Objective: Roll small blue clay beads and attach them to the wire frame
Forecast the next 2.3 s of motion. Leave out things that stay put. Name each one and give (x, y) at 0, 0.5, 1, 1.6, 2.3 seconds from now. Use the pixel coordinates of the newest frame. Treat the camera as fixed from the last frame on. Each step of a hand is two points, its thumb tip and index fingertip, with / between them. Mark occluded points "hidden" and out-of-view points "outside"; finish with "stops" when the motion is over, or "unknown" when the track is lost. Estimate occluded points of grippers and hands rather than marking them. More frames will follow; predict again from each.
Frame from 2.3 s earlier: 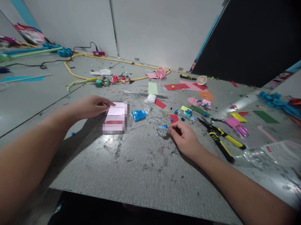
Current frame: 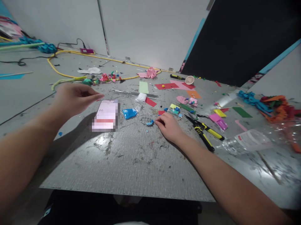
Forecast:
left hand: (102, 94)/(97, 98) (93, 88)/(96, 89) (148, 133)/(144, 141) (150, 131)/(148, 136) (149, 135)/(146, 141)
right hand: (156, 122)/(156, 124) (150, 131)/(151, 133) (149, 130)/(149, 134) (151, 133)/(146, 130) (155, 134)/(153, 137)

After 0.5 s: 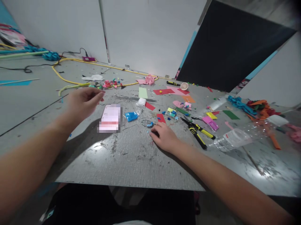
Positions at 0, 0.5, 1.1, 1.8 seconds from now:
left hand: (102, 94)/(103, 94) (149, 132)/(146, 140) (151, 130)/(149, 135) (151, 134)/(148, 140)

